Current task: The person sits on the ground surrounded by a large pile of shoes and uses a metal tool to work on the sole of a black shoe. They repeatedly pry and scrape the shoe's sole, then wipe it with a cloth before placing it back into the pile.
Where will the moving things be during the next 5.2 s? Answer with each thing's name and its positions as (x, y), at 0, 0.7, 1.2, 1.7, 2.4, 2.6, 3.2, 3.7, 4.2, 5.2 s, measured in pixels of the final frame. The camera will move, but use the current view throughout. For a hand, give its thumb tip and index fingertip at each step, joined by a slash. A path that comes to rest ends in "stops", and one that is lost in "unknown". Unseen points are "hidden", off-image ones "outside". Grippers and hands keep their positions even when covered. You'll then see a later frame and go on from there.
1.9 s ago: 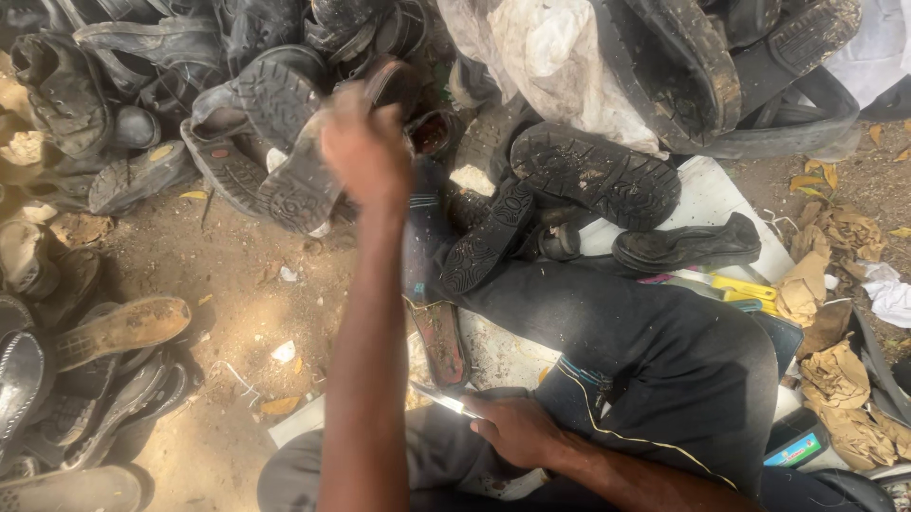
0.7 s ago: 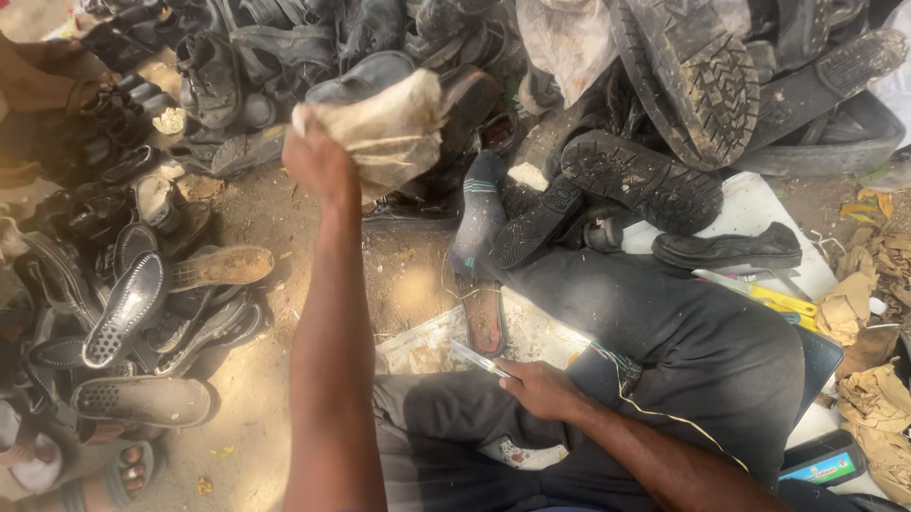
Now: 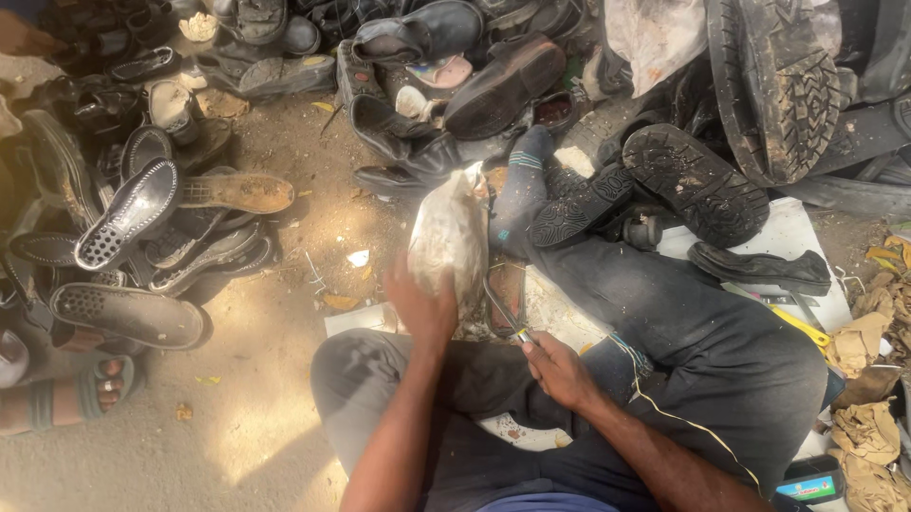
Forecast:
knife with yellow and white handle: (512, 324) (481, 324) hidden hidden outside (692, 184) (588, 243) (563, 259) (553, 302) (525, 299)
stained white cloth: (450, 239) (442, 219) (437, 233) (429, 233) (427, 231) (415, 235) (442, 246) stops
large beige rag: (655, 36) (655, 36) (655, 36) (655, 36) (655, 36) (655, 36) (655, 36) (655, 36) (667, 7) (475, 119)
black leather shoe: hidden hidden hidden hidden (750, 38) (603, 182) (365, 164) hidden hidden hidden
left hand: (450, 270)/(409, 257) (432, 244)/(434, 243) (441, 238)/(417, 238) (433, 241)/(411, 238) (434, 239)/(411, 233) (464, 240)/(432, 214) (321, 153)/(333, 157) (532, 133)/(521, 122) (675, 54)/(646, 77) (441, 104)/(436, 108)
right hand: (530, 344)/(518, 349) (488, 321)/(473, 331) (526, 295)/(528, 302) (674, 39)/(685, 30) (860, 22)/(882, 29) (679, 183)/(683, 192) (591, 263)/(589, 251) (571, 281)/(568, 266) (554, 307)/(545, 285) (541, 317)/(538, 305)

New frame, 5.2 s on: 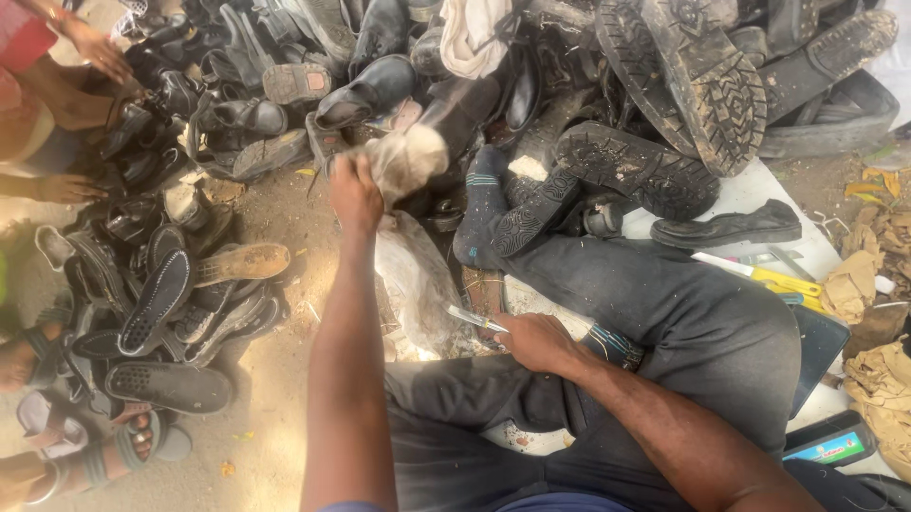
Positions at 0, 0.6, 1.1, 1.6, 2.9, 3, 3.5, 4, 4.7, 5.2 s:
knife with yellow and white handle: (481, 321) (473, 326) (470, 325) (467, 333) (464, 352) (464, 349) (494, 340) (516, 254) (538, 238) (527, 258)
large beige rag: (403, 161) (363, 151) (317, 55) (443, 174) (451, 231) (451, 231) (451, 231) (434, 232) (380, 199) (494, 298)
left hand: (365, 155)/(364, 159) (335, 163)/(337, 169) outside/(212, 3) (488, 204)/(497, 203) (231, 171)/(208, 153) (297, 190)/(274, 172) (380, 283)/(377, 280) (384, 243)/(383, 246) (394, 239)/(408, 228) (463, 315)/(448, 300)
right hand: (498, 338)/(497, 325) (493, 342)/(493, 328) (492, 342)/(493, 327) (489, 351)/(488, 333) (484, 363)/(481, 346) (483, 363)/(479, 344) (513, 352)/(509, 337) (525, 285)/(523, 277) (536, 276)/(538, 266) (529, 296)/(534, 279)

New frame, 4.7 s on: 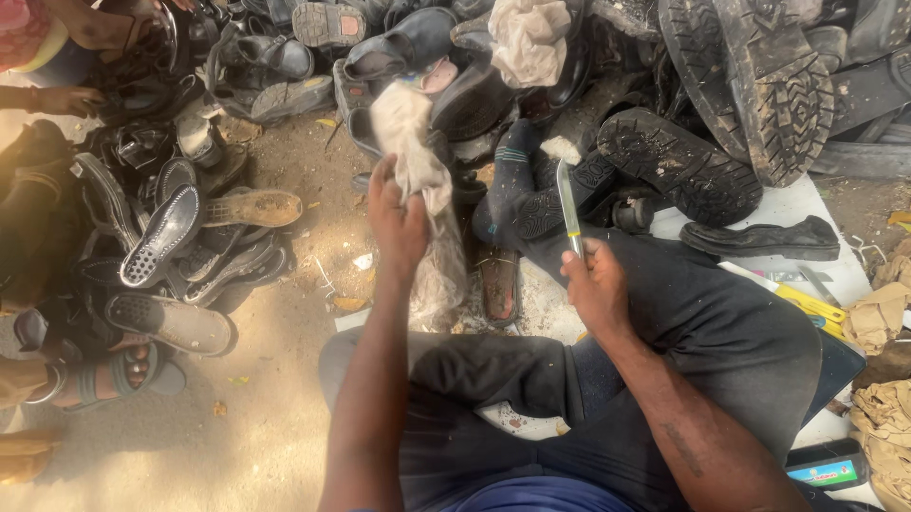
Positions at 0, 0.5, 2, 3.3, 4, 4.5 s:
knife with yellow and white handle: (571, 220) (556, 240) (581, 170) (626, 239) (632, 215) (721, 243)
large beige rag: (414, 159) (516, 276) hidden hidden hidden hidden
small black shoe with patterned sole: (558, 202) (558, 202) (558, 202) (475, 288) hidden hidden
black shoe with muddy treaded sole: (679, 165) (679, 165) (679, 165) (679, 165) (679, 165) (701, 170)
left hand: (424, 202)/(438, 193) (482, 289)/(469, 272) (447, 280)/(427, 268) (424, 264)/(495, 255) (299, 122)/(326, 121) (659, 162)/(627, 145)
right hand: (563, 259)/(566, 249) (551, 279)/(559, 262) (582, 220)/(591, 202) (575, 276)/(595, 280) (593, 253)/(609, 259) (654, 250)/(673, 260)

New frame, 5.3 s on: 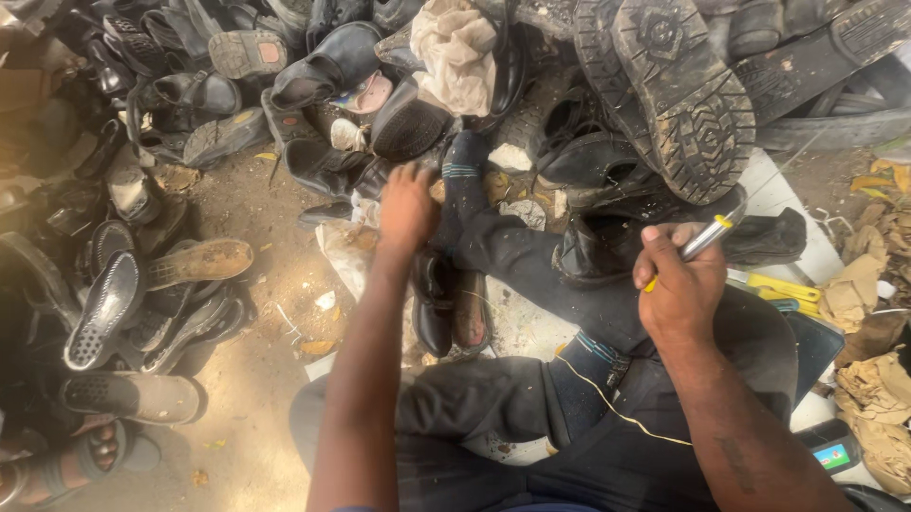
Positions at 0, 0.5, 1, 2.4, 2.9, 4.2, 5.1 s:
knife with yellow and white handle: (726, 219) (716, 213) (710, 212) (709, 204) (699, 214) (568, 262) (517, 256)
black strap shoe: (591, 159) (606, 155) (408, 127) (392, 183) stops
small black lace-up shoe: hidden hidden hidden hidden (482, 253) (486, 316) (410, 278)
large dusty black lace-up shoe: (615, 71) (615, 71) (615, 71) (524, 114) (529, 124) stops
left hand: (434, 193)/(434, 167) (590, 161)/(548, 138) (388, 167)/(355, 175) (566, 167)/(600, 145) (475, 300)/(460, 266) (464, 355)/(444, 338) (404, 308)/(391, 310)
right hand: (653, 234)/(679, 238) (650, 225)/(672, 228) (644, 226)/(669, 228) (648, 219)/(670, 221) (636, 233)/(659, 233) (525, 322)/(517, 260) (514, 299)/(515, 261)

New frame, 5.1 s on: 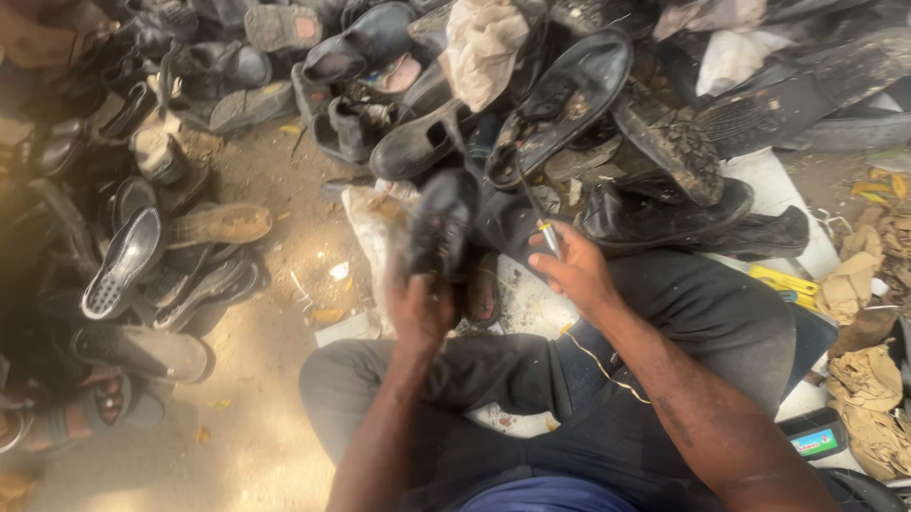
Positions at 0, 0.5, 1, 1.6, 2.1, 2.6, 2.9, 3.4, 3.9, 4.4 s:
knife with yellow and white handle: (541, 220) (577, 199) (553, 220) (571, 209) (557, 207) (538, 225) (535, 234) (532, 226) (533, 271) (606, 245)
crumpled beige cloth: (483, 48) (483, 48) (483, 48) (489, 10) (368, 44) (341, 90) (405, 137) (409, 197) (490, 332) (527, 328)
large dusty black lace-up shoe: (558, 108) (566, 90) (456, 31) (667, 137) stops
black shoe with thick grey sole: hidden hidden hidden hidden hidden hidden (457, 250) (457, 250) (457, 250) (417, 230)
left hand: (432, 260)/(420, 258) (544, 145)/(496, 87) (510, 124)/(452, 84) (527, 79)/(498, 26) (333, 30)/(338, 16) (283, 76)/(302, 76) (366, 67)/(365, 73) (370, 160)/(366, 163) (509, 349)/(507, 318) (419, 265)/(389, 246)
right hand: (536, 260)/(538, 227) (557, 239)/(564, 207) (550, 261)/(554, 223) (560, 248)/(569, 210) (548, 246)/(553, 210) (535, 261)/(540, 228) (533, 263)/(538, 231) (530, 263)/(535, 230) (538, 304)/(521, 270) (610, 288)/(589, 262)

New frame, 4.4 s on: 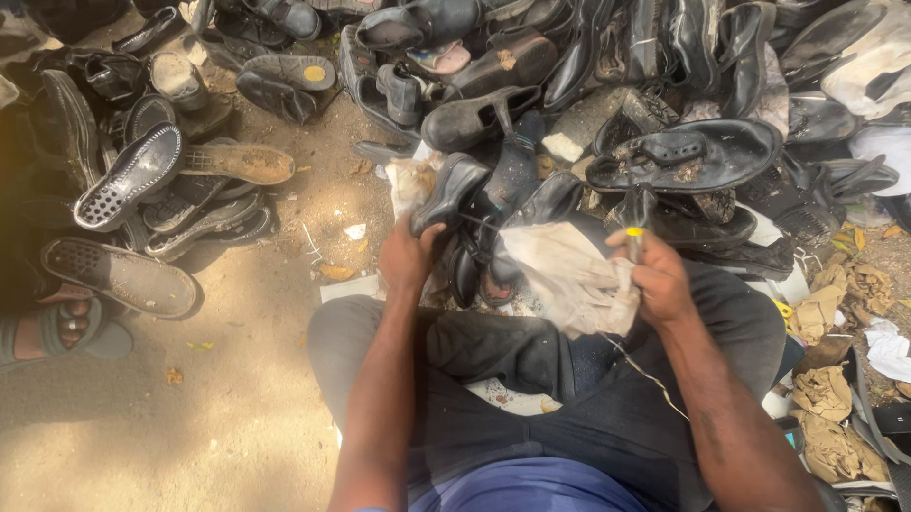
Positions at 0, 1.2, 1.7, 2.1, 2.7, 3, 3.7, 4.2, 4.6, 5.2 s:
knife with yellow and white handle: (635, 230) (545, 254) (489, 222) (487, 244) (471, 239) (457, 224) (511, 283) (450, 232) (474, 231) (616, 261)
crumpled beige cloth: (572, 277) hidden outside outside outside outside outside outside outside hidden
black shoe with thick grey sole: (448, 196) (413, 152) (385, 241) (375, 248) stops
worn black laced shoe: (544, 206) (544, 206) (544, 206) (497, 204) (494, 209) (503, 211) stops
left hand: (446, 228)/(418, 206) (410, 195)/(389, 191) (392, 263)/(366, 262) (456, 230)/(449, 222) (467, 202)/(459, 219) (463, 204)/(460, 222) (454, 210)/(441, 231) (417, 227)/(425, 236) (471, 193)/(463, 205) (466, 210)/(441, 213)
right hand: (631, 270)/(616, 245) (545, 283)/(545, 275) (490, 233)/(478, 246) (489, 255)/(479, 267) (474, 257)/(469, 273) (461, 234)/(460, 253) (522, 294)/(513, 311) (453, 241)/(450, 257) (477, 244)/(473, 262) (624, 245)/(601, 254)

